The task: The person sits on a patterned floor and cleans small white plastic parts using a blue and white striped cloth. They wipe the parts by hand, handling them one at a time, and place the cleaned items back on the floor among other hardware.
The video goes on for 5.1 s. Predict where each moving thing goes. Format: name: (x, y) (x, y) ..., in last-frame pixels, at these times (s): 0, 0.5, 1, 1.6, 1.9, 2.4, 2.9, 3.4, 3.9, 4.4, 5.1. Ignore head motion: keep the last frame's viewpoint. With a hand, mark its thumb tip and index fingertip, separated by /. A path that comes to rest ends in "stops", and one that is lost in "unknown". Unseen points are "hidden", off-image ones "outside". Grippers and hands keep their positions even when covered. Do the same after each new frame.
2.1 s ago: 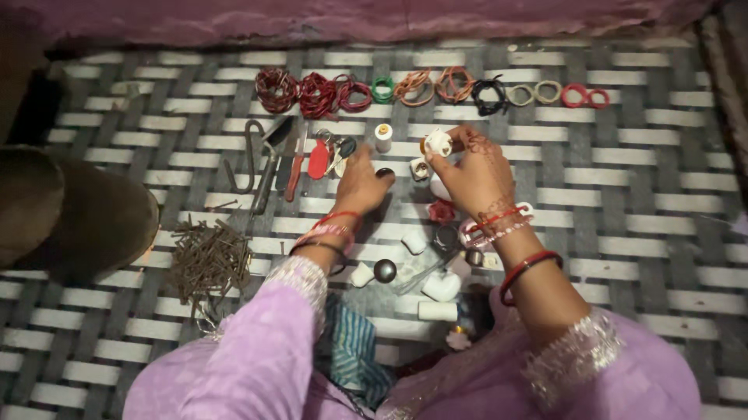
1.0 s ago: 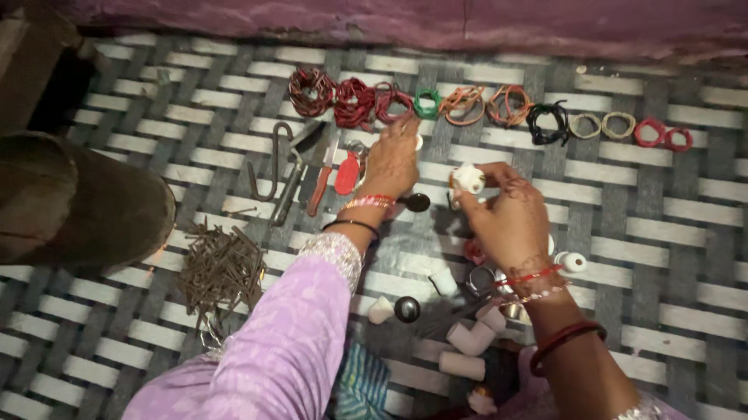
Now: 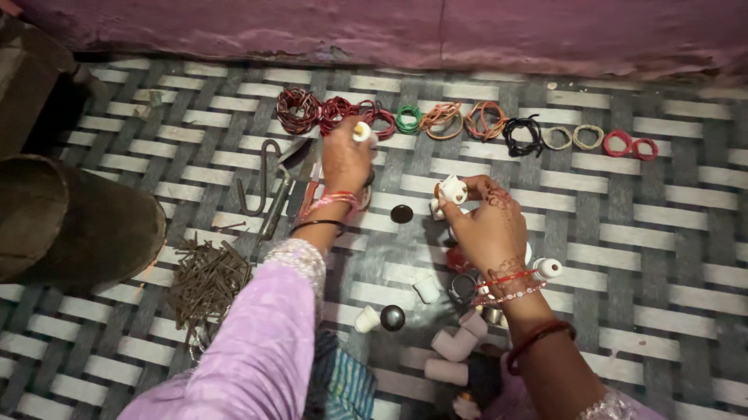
small white bottle with yellow tip: (362, 133) (387, 159) (394, 165) (403, 144) stops
white square plug adapter: (452, 190) (453, 190) (448, 192) (443, 197) (445, 191) (465, 194) (410, 350) (410, 371) (397, 387) (397, 375) (368, 345)
left hand: (373, 140)/(367, 121) (393, 169)/(385, 150) (395, 178)/(389, 156) (404, 153)/(399, 133) (406, 150)/(404, 129) (401, 216)/(392, 199) (412, 395)/(408, 391) outside/(422, 419) outside/(418, 403) outside (380, 347)/(375, 325)
right hand: (443, 203)/(460, 191) (442, 204)/(458, 192) (437, 204)/(454, 193) (431, 207)/(449, 196) (432, 201)/(452, 193) (451, 203)/(476, 193) (420, 372)/(419, 336) (422, 386)/(429, 364) (405, 405)/(413, 376) (402, 391)/(407, 362) (367, 367)/(372, 342)

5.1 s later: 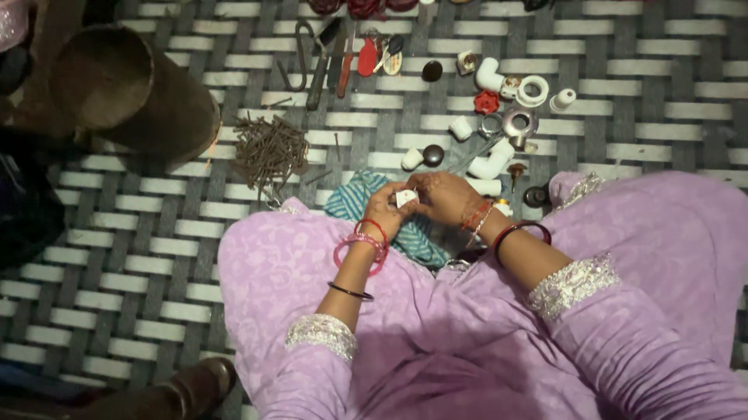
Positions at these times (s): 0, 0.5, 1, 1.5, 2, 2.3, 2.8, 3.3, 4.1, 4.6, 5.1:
white square plug adapter: (406, 198) (378, 184) (369, 161) (379, 161) stops
white plastic cylinder with red dot: (485, 187) (485, 187) (485, 187) (485, 187) (449, 187) (403, 173) stops
blue and white striped cloth: (380, 216) (380, 216) (380, 216) (380, 216) (380, 216) (380, 216) (380, 216) (380, 216) (386, 225) (380, 225) (390, 228)
white plastic elbow fitting: (487, 167) (487, 167) (487, 167) (487, 167) (487, 167) (487, 167) (487, 167) (445, 166) (437, 176) stops
white and orange plastic part: (501, 207) (501, 207) (501, 207) (501, 207) (501, 207) (501, 207) hidden hidden (434, 202) (426, 198) (427, 195)
brown metal valve stem: (515, 173) (515, 173) (515, 173) (515, 173) (515, 173) (515, 173) (490, 165) (465, 158) (458, 164) stops
left hand: (415, 204)/(408, 188) (388, 191)/(375, 176) (379, 166)/(360, 148) (453, 187)/(448, 162) (465, 221)/(463, 188) (497, 239)/(496, 200) (540, 223)/(552, 188) (483, 213)/(484, 179) (420, 246)/(403, 235) (426, 237)/(410, 211) (416, 228)/(387, 200)
right hand: (409, 208)/(410, 190) (413, 191)/(414, 175) (428, 193)/(437, 175) (511, 159)/(511, 142) (538, 153)/(537, 134) (540, 156)/(536, 133) (524, 164)/(525, 143) (522, 167)/(520, 148) (449, 226)/(447, 208) (443, 222)/(436, 195) (446, 220)/(446, 202)

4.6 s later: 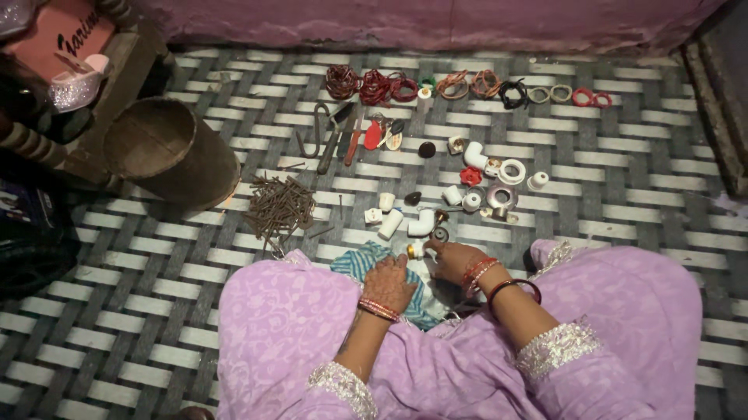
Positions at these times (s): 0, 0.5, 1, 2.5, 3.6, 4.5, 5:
white plastic cylinder with red dot: (390, 224) (390, 224) (390, 224) (409, 243) (408, 253) (414, 249) (419, 230)
blue and white striped cloth: (374, 268) (384, 271) (391, 279) (398, 283) stops
left hand: (415, 285)/(402, 260) (407, 276)/(381, 248) (406, 264)/(386, 245) (402, 267)/(405, 264) (397, 262)/(387, 251) (405, 267)/(399, 254) (402, 263)/(387, 244)
right hand: (432, 273)/(426, 247) (434, 271)/(434, 255) (431, 273)/(427, 252) (421, 236)/(419, 239) (407, 272)/(417, 250) (413, 272)/(406, 256) (401, 239)/(414, 224)

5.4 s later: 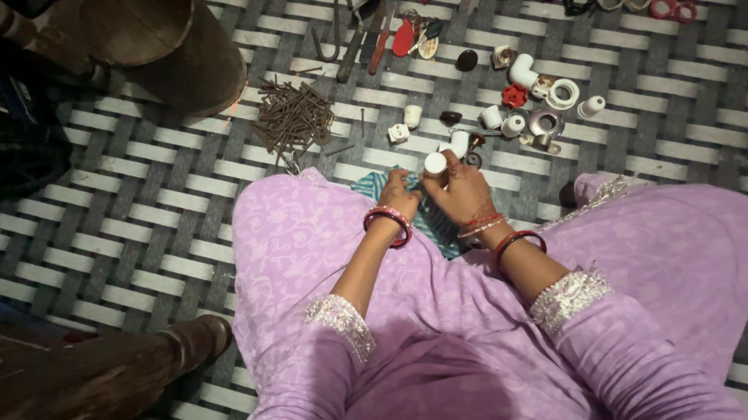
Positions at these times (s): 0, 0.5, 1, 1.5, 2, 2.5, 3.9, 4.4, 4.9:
white plastic cylinder with red dot: (435, 165) (442, 164) (434, 171) (436, 169) (432, 173) (417, 174) (392, 177) (392, 176) (402, 187)
blue and white striped cloth: (421, 212) (421, 212) (421, 212) (421, 212) (421, 212) (421, 212) (431, 176) (436, 179) (410, 176)
left hand: (417, 194)/(403, 172) (417, 195)/(404, 172) (418, 196)/(403, 173) (415, 192)/(401, 170) (412, 176)/(408, 168) (414, 169)/(407, 167) (377, 160)/(389, 162) (377, 157)/(395, 159) (395, 162)/(411, 159)
right hand: (424, 181)/(440, 158) (426, 172)/(440, 156) (425, 183)/(438, 160) (428, 183)/(438, 168) (448, 156)/(437, 179) (445, 156)/(425, 188) (460, 160)/(468, 172) (462, 153)/(470, 172) (415, 191)/(418, 183)

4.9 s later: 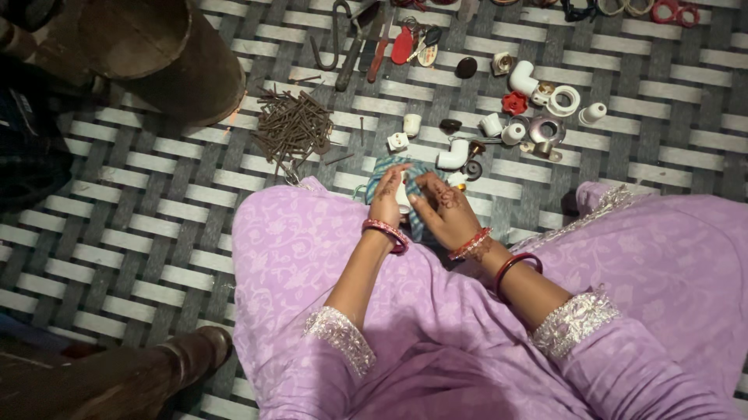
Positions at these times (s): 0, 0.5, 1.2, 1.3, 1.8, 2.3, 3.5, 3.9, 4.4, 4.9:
white plastic cylinder with red dot: (402, 192) (404, 201) (404, 204) (404, 205) (405, 201) (401, 208) hidden (396, 206) stops
left hand: (394, 167)/(410, 164) (375, 167)/(409, 173) (371, 171)/(407, 173) (373, 172)/(405, 173) (371, 169)/(404, 172) (365, 171)/(391, 164) (373, 168)/(414, 171) (364, 170)/(404, 169) (359, 171)/(410, 175) (367, 170)/(413, 175)
right hand: (415, 197)/(418, 190) (412, 190)/(412, 184) (406, 211)/(402, 202) (412, 193)/(411, 186) (413, 189)/(412, 180) (407, 193)/(402, 186) (405, 209)/(397, 198) (408, 206)/(400, 194) (409, 209)/(399, 195) (407, 203)/(405, 186)

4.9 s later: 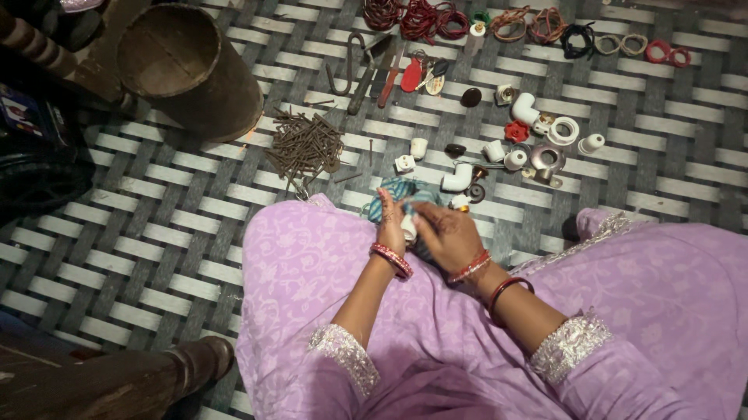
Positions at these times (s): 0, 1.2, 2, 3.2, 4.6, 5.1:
right hand: (415, 221)/(413, 205) (415, 223)/(404, 207) (416, 224)/(413, 220) (423, 212)/(423, 206) (412, 229)/(411, 220) (421, 215)/(421, 207)

